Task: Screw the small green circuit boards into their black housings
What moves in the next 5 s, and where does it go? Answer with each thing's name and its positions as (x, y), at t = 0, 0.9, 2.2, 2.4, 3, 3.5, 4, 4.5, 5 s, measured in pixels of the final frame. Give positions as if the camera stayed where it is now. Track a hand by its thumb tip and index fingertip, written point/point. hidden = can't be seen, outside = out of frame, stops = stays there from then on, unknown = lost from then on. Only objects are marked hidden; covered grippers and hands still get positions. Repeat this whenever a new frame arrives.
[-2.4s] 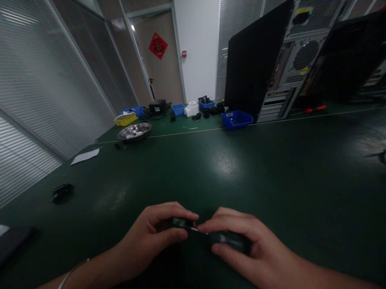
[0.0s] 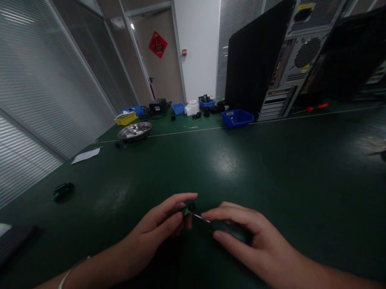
green-handled screwdriver: (224, 228) (224, 232) (224, 233) (224, 231) (224, 232) (226, 216) (224, 254) (224, 261) (229, 222)
small black housing: (191, 208) (188, 216) (187, 217) (187, 217) (188, 217) (187, 210) (186, 204) (185, 205) (196, 234)
small green circuit board: (186, 212) (185, 218) (184, 219) (184, 219) (186, 220) (199, 245) (216, 279) (213, 256) (210, 234)
left hand: (184, 211)/(196, 197) (185, 212)/(200, 212) (184, 211)/(200, 218) (184, 211)/(200, 219) (183, 212)/(200, 217) (189, 239)/(215, 228) (183, 205)/(193, 192) (186, 210)/(192, 200) (201, 247)/(200, 232)
right hand: (214, 233)/(200, 219) (215, 237)/(197, 223) (215, 239)/(197, 223) (213, 237)/(198, 224) (212, 239)/(196, 226) (216, 218)/(205, 206) (219, 266)/(206, 260) (217, 269)/(210, 274) (209, 232)/(209, 234)

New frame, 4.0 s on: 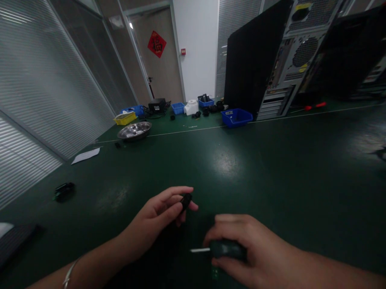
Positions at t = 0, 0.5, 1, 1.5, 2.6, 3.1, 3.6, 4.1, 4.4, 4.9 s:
green-handled screwdriver: (223, 249) (224, 256) (228, 219) (224, 229) (220, 231) (225, 229) (225, 231) (225, 232) (223, 230) (219, 225)
small black housing: (186, 201) (186, 203) (196, 231) (193, 232) (199, 235) (120, 163) (93, 170) (107, 166) (166, 189) (177, 203)
small green circuit board: (215, 273) (212, 251) (209, 231) (206, 238) hidden hidden hidden hidden hidden (174, 205)
left hand: (184, 203)/(193, 190) (186, 207)/(192, 198) (201, 243)/(200, 229) (202, 248)/(204, 237) (207, 253)/(212, 233) (117, 161)/(124, 156) (96, 159)/(100, 157) (117, 154)/(120, 152) (166, 177)/(172, 179) (185, 210)/(189, 203)
right hand: (218, 261)/(206, 256) (216, 264)/(209, 268) (209, 229)/(209, 230) (208, 241)/(208, 249) (207, 248)/(214, 245) (211, 242)/(214, 245) (211, 244)/(214, 249) (212, 245)/(213, 248) (210, 241)/(203, 223) (212, 234)/(201, 217)

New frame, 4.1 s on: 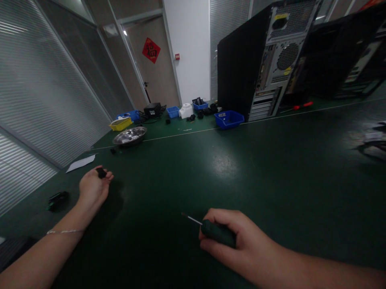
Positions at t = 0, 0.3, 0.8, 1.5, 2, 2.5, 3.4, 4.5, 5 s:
green-handled screwdriver: (215, 231) (213, 230) (209, 225) (209, 228) (209, 228) (210, 230) (210, 234) (209, 231) (209, 230)
small black housing: (101, 173) (160, 193) (170, 206) (172, 215) (172, 213) (173, 218) (174, 221) (170, 204) (169, 207)
small green circuit board: hidden hidden (166, 208) (169, 215) (170, 211) (169, 217) (169, 219) (166, 199) (169, 207)
left hand: (111, 160)/(115, 158) (160, 181)/(166, 182) (177, 212)/(181, 205) (178, 224)/(182, 212) (177, 222)/(181, 211) (178, 227)/(178, 217) (177, 229)/(178, 220) (170, 199)/(173, 192) (174, 213)/(173, 203)
right hand: (201, 245)/(203, 248) (200, 241)/(194, 224) (201, 234)/(192, 218) (203, 237)/(190, 222) (203, 235)/(189, 220) (204, 240)/(190, 225) (206, 244)/(189, 233) (203, 242)/(189, 228) (203, 241)/(189, 227)

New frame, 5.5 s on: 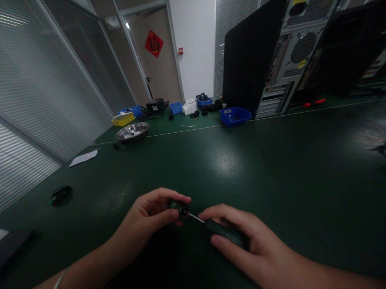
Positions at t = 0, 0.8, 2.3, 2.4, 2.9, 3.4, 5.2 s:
green-handled screwdriver: (220, 230) (220, 231) (224, 221) (226, 219) (217, 256) (223, 228) (224, 230)
small black housing: (180, 209) (181, 217) hidden hidden (185, 209) (182, 217) (132, 167)
small green circuit board: (176, 206) (177, 215) (204, 252) (204, 252) hidden hidden hidden
left hand: (180, 213)/(183, 202) (180, 213)/(182, 210) unknown
right hand: (211, 239)/(196, 223) (213, 240)/(197, 223) (213, 224)/(202, 212) (215, 221)/(205, 211) (217, 273)/(202, 260) (212, 238)/(214, 247) (209, 245)/(218, 248)

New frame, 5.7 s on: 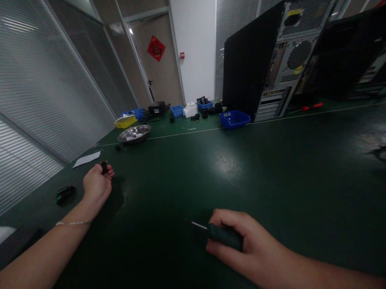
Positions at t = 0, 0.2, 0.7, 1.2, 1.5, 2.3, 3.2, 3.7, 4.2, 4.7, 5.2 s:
green-handled screwdriver: (220, 234) (221, 234) (221, 236) (222, 222) (218, 223) (218, 226) (219, 230) (218, 232) (216, 233) (218, 225) (220, 224)
small black housing: (135, 166) (134, 165) (134, 164) (180, 205) (178, 207) (180, 207) (182, 216) (182, 215) (180, 215) (179, 206) (182, 209)
right hand: (209, 247)/(215, 249) (209, 248)/(213, 250) (210, 249)/(214, 251) (210, 229)/(201, 208) (209, 234)/(194, 215) (211, 237)/(193, 219) (214, 240)/(193, 220) (209, 241)/(192, 224) (210, 247)/(191, 226) (212, 234)/(195, 217) (212, 231)/(196, 215)

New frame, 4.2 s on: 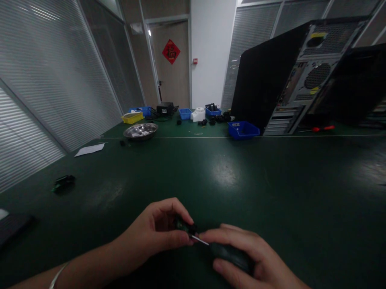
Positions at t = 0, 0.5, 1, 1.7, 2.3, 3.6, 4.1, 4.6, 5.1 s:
green-handled screwdriver: (225, 254) (227, 245) (229, 243) (230, 245) (232, 232) outside outside (228, 242) (223, 250)
small black housing: (186, 227) (184, 216) (187, 219) (191, 224) (186, 236) (190, 239) (187, 240) (194, 247) (193, 255)
small green circuit board: (182, 226) (183, 219) (186, 219) (189, 223) (191, 239) hidden hidden (210, 252) (207, 258)
left hand: (192, 241)/(191, 223) (192, 231)/(199, 209) (186, 219)/(197, 216) (189, 223)/(200, 225) (188, 247)/(196, 237) (194, 248)/(204, 239) (192, 251)/(205, 243) (204, 263)/(215, 251) (207, 274)/(216, 264)
right hand: (216, 268)/(198, 242) (219, 254)/(202, 231) (219, 251)/(203, 229) (220, 256)/(203, 234) (219, 235)/(207, 216) outside/(205, 286) outside/(204, 280) (210, 257)/(211, 250) (211, 265)/(210, 264)

